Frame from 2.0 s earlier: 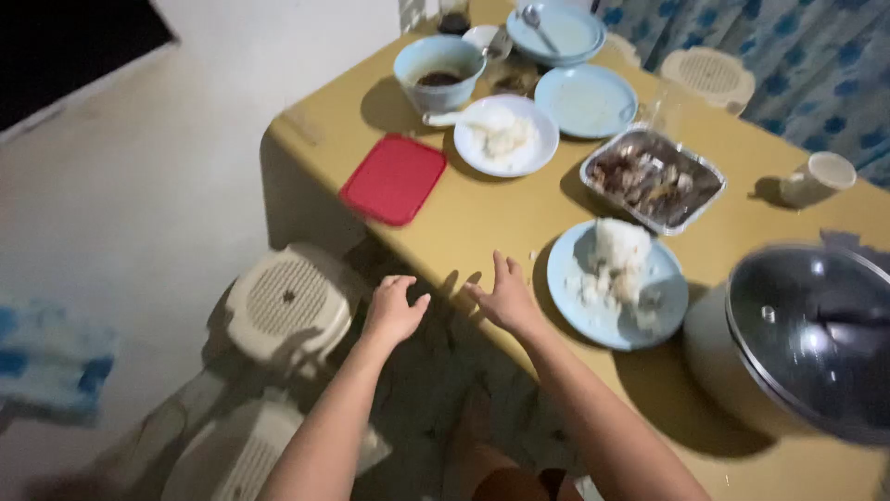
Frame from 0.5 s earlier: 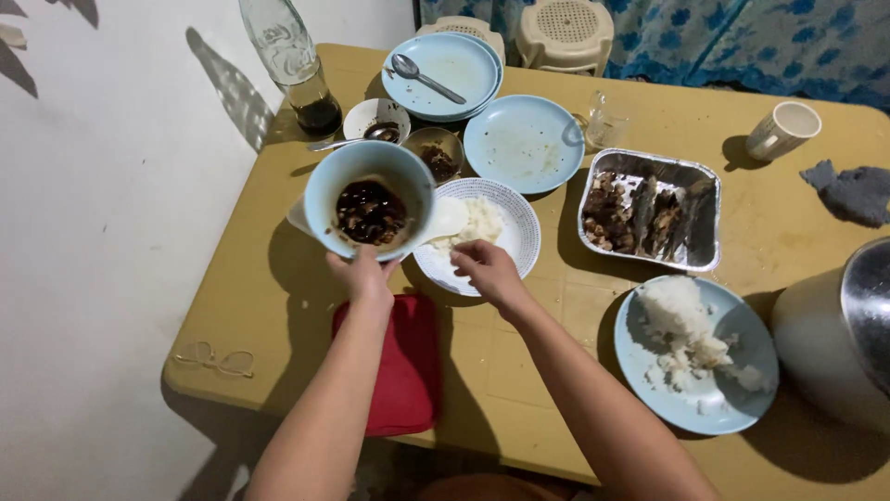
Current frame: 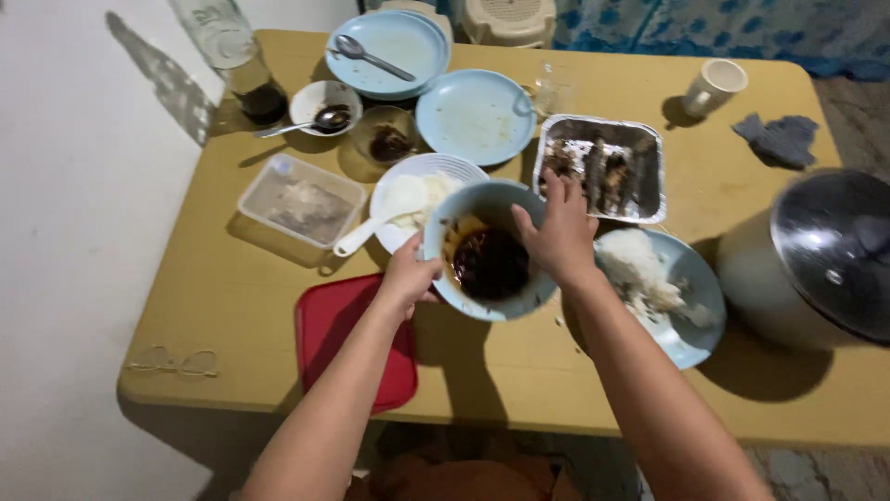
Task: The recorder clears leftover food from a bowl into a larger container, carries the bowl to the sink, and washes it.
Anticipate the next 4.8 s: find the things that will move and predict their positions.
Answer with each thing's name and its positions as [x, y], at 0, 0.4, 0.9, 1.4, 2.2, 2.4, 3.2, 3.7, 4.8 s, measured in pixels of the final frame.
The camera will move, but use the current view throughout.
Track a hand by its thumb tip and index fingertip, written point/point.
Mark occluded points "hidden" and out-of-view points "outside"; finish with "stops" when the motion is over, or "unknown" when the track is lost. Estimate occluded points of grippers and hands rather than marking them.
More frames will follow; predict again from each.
large light blue bowl of dark sauce: [492, 250] [499, 259] [608, 303] stops
clear rectangular plastic food container: [302, 203] [302, 203] [302, 203] [302, 203] [369, 132] [462, 124] [444, 170] [371, 192] [328, 176]
left hand: [439, 266]/[436, 236] [442, 256]/[446, 241] [414, 214]/[404, 210] [368, 223]/[366, 198] [384, 184]/[388, 160] [456, 211]/[479, 183] [396, 215]/[364, 205] [367, 251]/[337, 232] [302, 227]/[310, 235]
right hand: [517, 211]/[550, 172] [538, 240]/[529, 216] [527, 222]/[535, 189] [483, 222]/[485, 207] [458, 208]/[451, 211] [518, 157]/[482, 151] [471, 211]/[468, 203] [398, 247]/[402, 229] [451, 230]/[444, 235]

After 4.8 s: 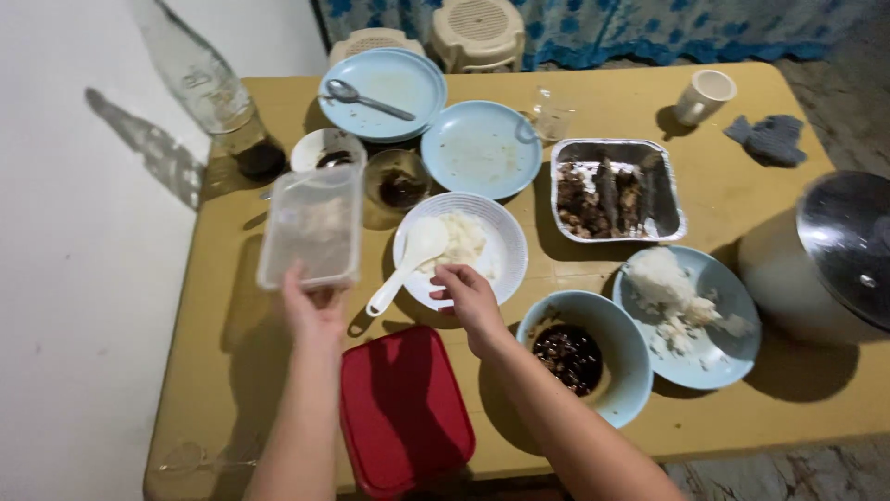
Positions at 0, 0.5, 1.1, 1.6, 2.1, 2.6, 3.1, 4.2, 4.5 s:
clear rectangular plastic food container: [313, 227] [232, 274] [203, 325] stops
small clear glass bowl: [396, 181] [396, 181] [396, 181] [390, 146] hidden [646, 270] [563, 271] [621, 273] [706, 350]
left hand: [294, 265]/[304, 269] [253, 289]/[192, 352] [370, 238]/[349, 236] [360, 232]/[333, 219] [409, 251]/[378, 224] [476, 287]/[455, 241] [375, 257]/[375, 256] [469, 239]/[487, 247] [534, 274]/[550, 287]
right hand: [442, 270]/[436, 273] [386, 304]/[384, 311] [416, 293]/[412, 299] [442, 294]/[436, 297] [498, 264]/[482, 262] [558, 254]/[510, 250] [522, 273]/[507, 274] [578, 271]/[554, 281] [649, 308]/[611, 320]

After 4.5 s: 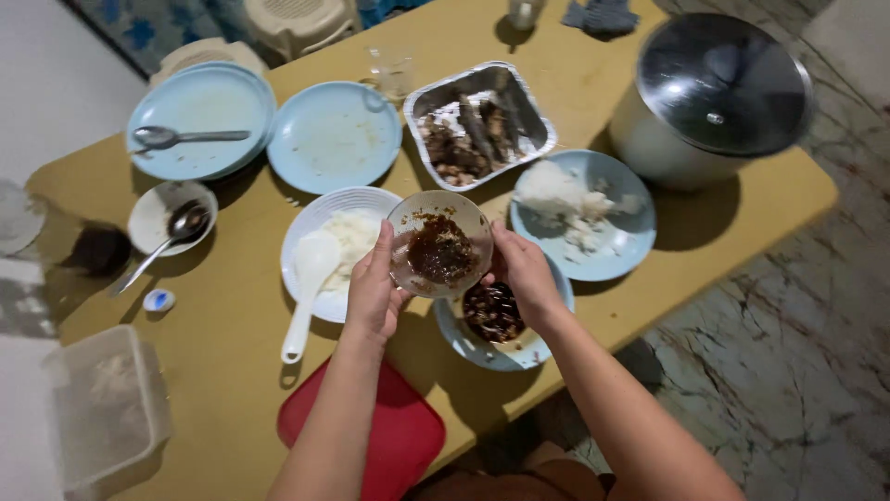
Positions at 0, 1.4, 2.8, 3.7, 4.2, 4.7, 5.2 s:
small clear glass bowl: [439, 245] [855, 259] outside outside outside outside outside
left hand: [381, 226]/[414, 234] [850, 218]/[823, 243] outside outside outside outside outside
right hand: [500, 224]/[476, 246] outside/[880, 288] outside outside outside outside outside

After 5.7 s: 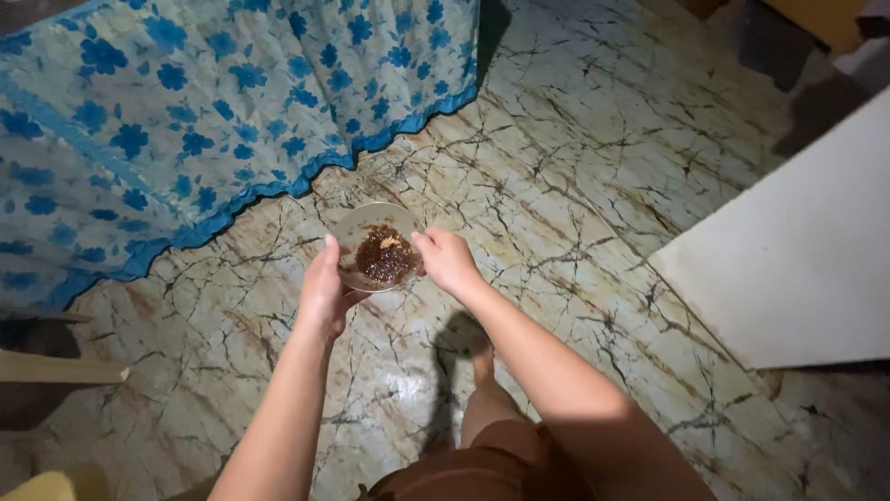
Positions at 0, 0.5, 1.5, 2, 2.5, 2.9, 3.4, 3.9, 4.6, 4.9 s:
small clear glass bowl: [377, 248] [402, 116] outside outside outside outside outside outside outside outside
left hand: [328, 237]/[353, 247] [361, 100]/[381, 115] outside outside outside outside outside outside outside outside
right hand: [414, 235]/[419, 249] [433, 102]/[437, 121] outside outside outside outside outside outside outside outside

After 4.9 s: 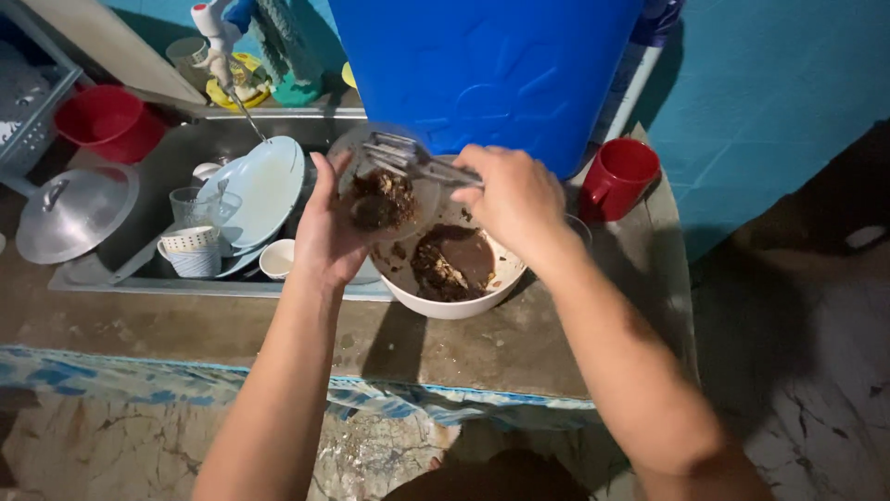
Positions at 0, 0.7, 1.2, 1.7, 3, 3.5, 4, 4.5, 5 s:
small clear glass bowl: [384, 184] [408, 180] [399, 184] [415, 180] [426, 185] [408, 173] [390, 163] [420, 162] [437, 173]
metal tongs: [431, 166] [430, 203] [431, 155] [433, 195] [467, 165] [462, 196] [465, 180] [472, 204] [479, 181]
left hand: [311, 156]/[364, 146] [344, 159]/[380, 152] [334, 162]/[362, 156] [349, 158]/[379, 147] [367, 160]/[384, 132] [369, 149]/[360, 130] [324, 166]/[369, 161] [366, 172]/[379, 137] [389, 175]/[396, 135]
right hand: [453, 201]/[456, 175] [481, 202]/[464, 184] [491, 182]/[475, 160] [494, 196]/[476, 177] [524, 179]/[504, 163] [534, 192]/[521, 190] [532, 201]/[531, 186] [543, 211]/[526, 193] [532, 203]/[520, 172]

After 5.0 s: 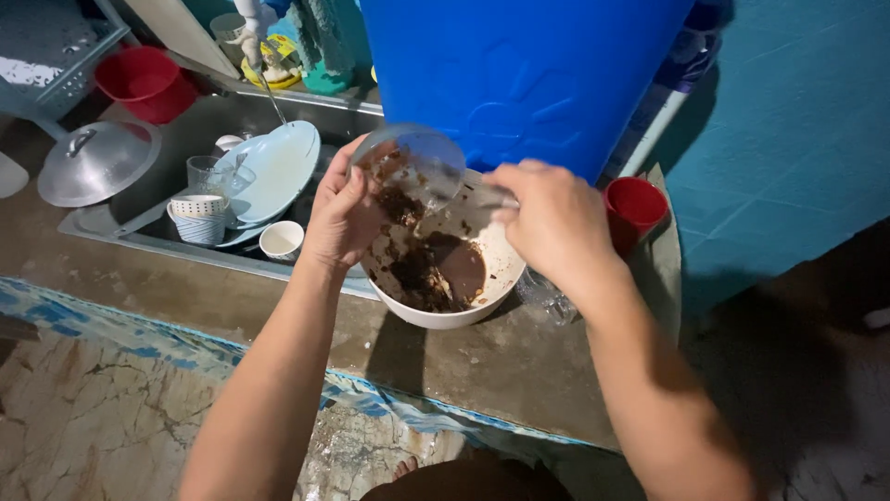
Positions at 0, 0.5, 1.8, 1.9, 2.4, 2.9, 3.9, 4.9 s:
small clear glass bowl: [407, 177] [414, 177] [404, 178] [406, 180] [395, 173] [393, 169] [347, 179] [194, 265]
metal tongs: [466, 192] [449, 203] [448, 175] [443, 205] [451, 180] [467, 208] [432, 248] [386, 311]
left hand: [356, 170]/[375, 134] [364, 165]/[379, 135] [347, 163]/[373, 143] [348, 165]/[373, 143] [345, 165]/[358, 141] [348, 164]/[350, 139] [298, 179]/[310, 164] [115, 266]/[182, 257]
right hand: [493, 219]/[487, 188] [485, 222]/[475, 193] [481, 181]/[467, 167] [477, 195]/[461, 183] [499, 201]/[483, 189] [493, 216]/[476, 200] [460, 246]/[438, 230] [279, 278]/[301, 260]

